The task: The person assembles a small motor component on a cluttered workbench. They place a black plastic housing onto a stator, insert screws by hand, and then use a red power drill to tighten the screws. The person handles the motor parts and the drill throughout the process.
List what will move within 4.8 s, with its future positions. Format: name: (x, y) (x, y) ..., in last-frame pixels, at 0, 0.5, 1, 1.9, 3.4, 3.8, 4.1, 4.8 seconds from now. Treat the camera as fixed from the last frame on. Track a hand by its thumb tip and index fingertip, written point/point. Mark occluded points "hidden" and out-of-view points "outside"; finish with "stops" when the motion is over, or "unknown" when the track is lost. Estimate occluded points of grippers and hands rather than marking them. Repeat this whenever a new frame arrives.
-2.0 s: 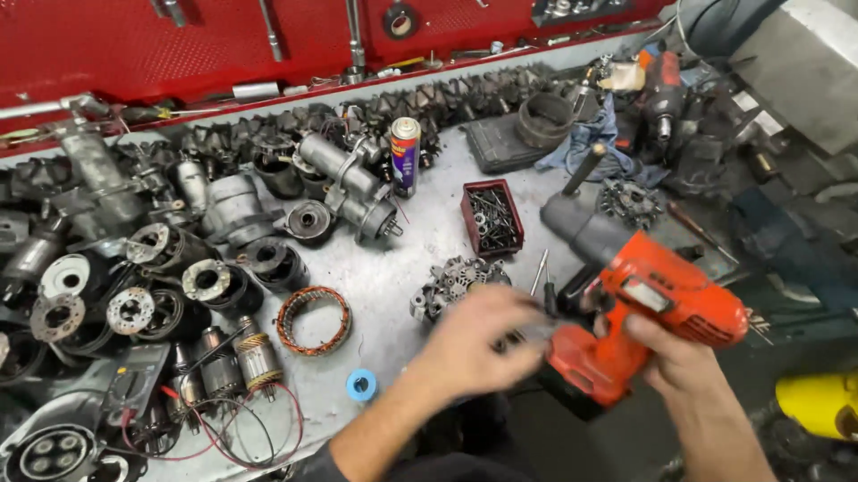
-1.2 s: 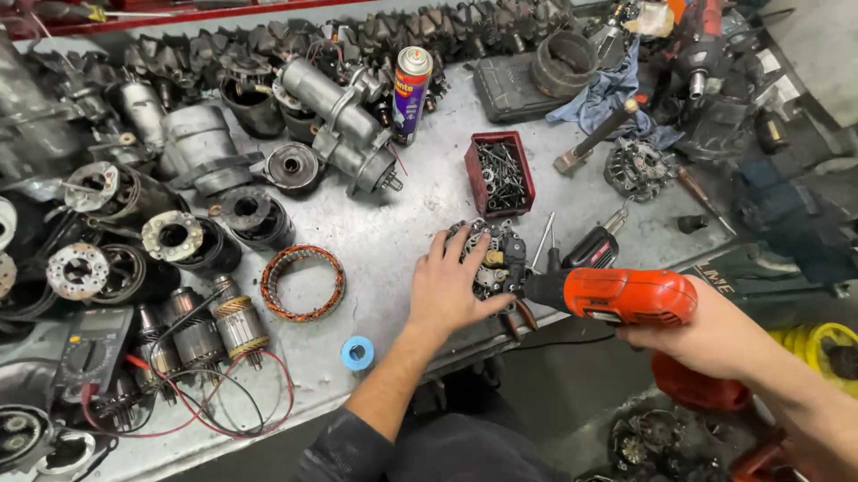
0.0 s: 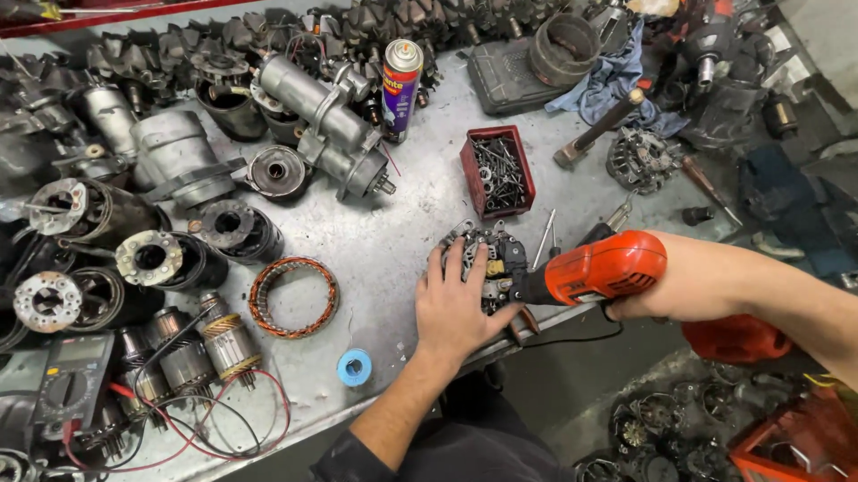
red cordless power drill: (601, 272) (596, 273) (605, 257) (599, 256) (638, 337) (604, 416) (606, 384) (635, 236)
left hand: (517, 306)/(481, 246) (518, 305)/(480, 248) (532, 314)/(474, 253) (533, 314)/(472, 254) (583, 352)/(556, 272) (509, 438)/(526, 412) outside/(526, 461) (516, 279)/(511, 232)
right hand: (610, 321)/(554, 275) (609, 321)/(570, 290) (612, 307)/(570, 262) (613, 298)/(568, 272) (619, 379)/(604, 338) (599, 447)/(576, 415) outside/(552, 466) (629, 273)/(630, 248)

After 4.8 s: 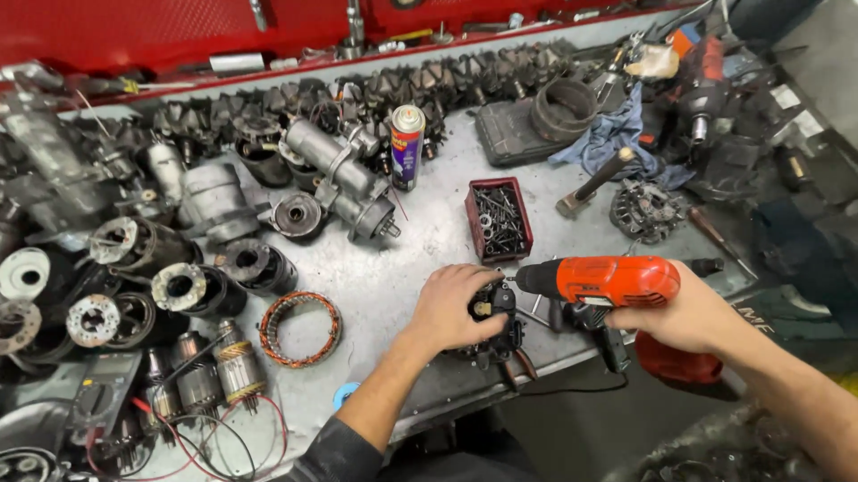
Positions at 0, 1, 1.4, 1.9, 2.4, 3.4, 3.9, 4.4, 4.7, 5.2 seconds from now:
red cordless power drill: (613, 285) (555, 251) (547, 247) stops
left hand: (500, 321)/(497, 276) (512, 335)/(489, 271) (514, 335)/(486, 268) (513, 335)/(486, 269) (515, 333)/(486, 269) (518, 330)/(482, 267) (516, 327)/(484, 268) (514, 323)/(482, 267) (514, 324)/(484, 268) (509, 322)/(490, 270)
right hand: (607, 321)/(610, 297) (568, 298)/(534, 264) (566, 292)/(534, 264) (566, 290)/(537, 261) (568, 288)/(539, 264) (562, 289)/(520, 260) (565, 290)/(533, 270) (561, 286)/(542, 269) (563, 291)/(534, 270) (564, 287)/(538, 263)

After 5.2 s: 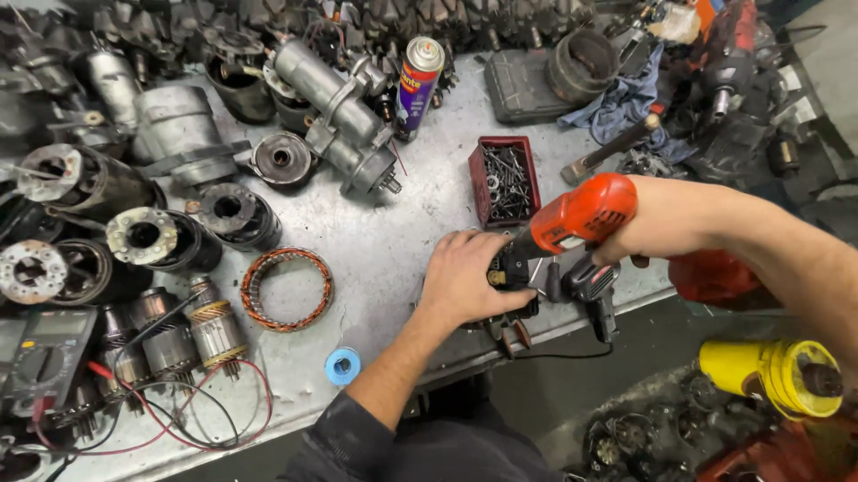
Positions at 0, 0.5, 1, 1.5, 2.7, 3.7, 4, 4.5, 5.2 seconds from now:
red cordless power drill: (581, 218) (590, 211) (590, 212) (582, 213) (578, 215) (589, 219) (627, 286) (624, 309) (602, 298)
metal alternator with black plastic housing: (495, 278) (494, 282) (496, 283) (495, 282) (496, 282) (496, 282) (485, 285) (479, 287) (477, 283)
left hand: (526, 296)/(508, 239) (525, 301)/(503, 241) (527, 303)/(504, 239) (525, 303)/(504, 240) (527, 301)/(505, 242) (525, 320)/(505, 234) (517, 326)/(518, 279) (515, 324)/(523, 295) (513, 326)/(534, 280)
right hand: (599, 265)/(568, 236) (595, 258)/(573, 224) (598, 261)/(577, 228) (593, 260)/(570, 222) (592, 262)/(563, 223) (591, 268)/(563, 221) (615, 334)/(578, 281) (610, 352)/(585, 301) (616, 349)/(586, 329)

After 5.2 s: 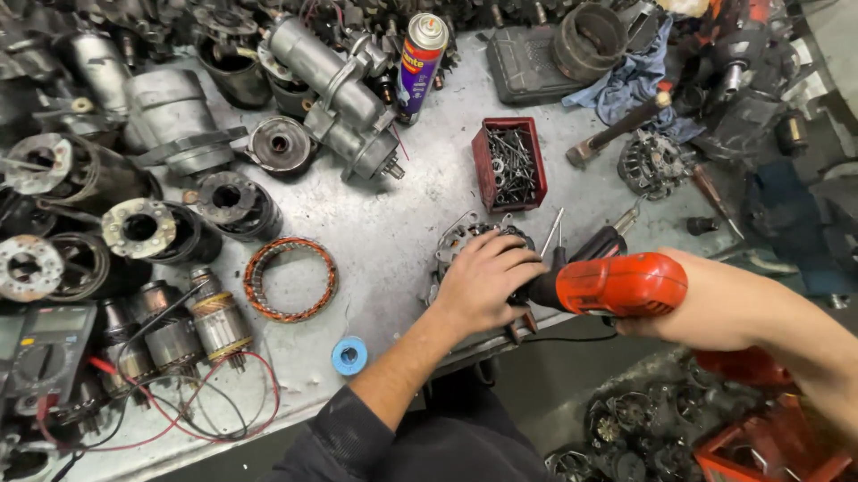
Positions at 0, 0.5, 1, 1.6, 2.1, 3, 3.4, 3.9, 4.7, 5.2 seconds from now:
red cordless power drill: (617, 287) (613, 290) (715, 362) (754, 221) stops
metal alternator with black plastic housing: (484, 272) (485, 267) (500, 272) (518, 269) (437, 282) (454, 272) (464, 270) (471, 269) (450, 268) (442, 258)
left hand: (521, 315)/(543, 268) (522, 316)/(541, 268) (525, 312)/(540, 275) (538, 289)/(534, 258) (422, 289)/(402, 261) (390, 289)/(387, 283) (368, 347)/(375, 346) (416, 258)/(414, 245) (425, 205)/(439, 216) (406, 199)/(423, 210)
right hand: (629, 337)/(598, 318) (622, 327)/(592, 307) (664, 382)/(656, 341) (713, 212)/(743, 201) (703, 218)/(714, 211) (628, 345)/(627, 342) (533, 286)/(521, 270) (529, 253)/(508, 249) (534, 310)/(497, 315) (508, 304)/(486, 293)

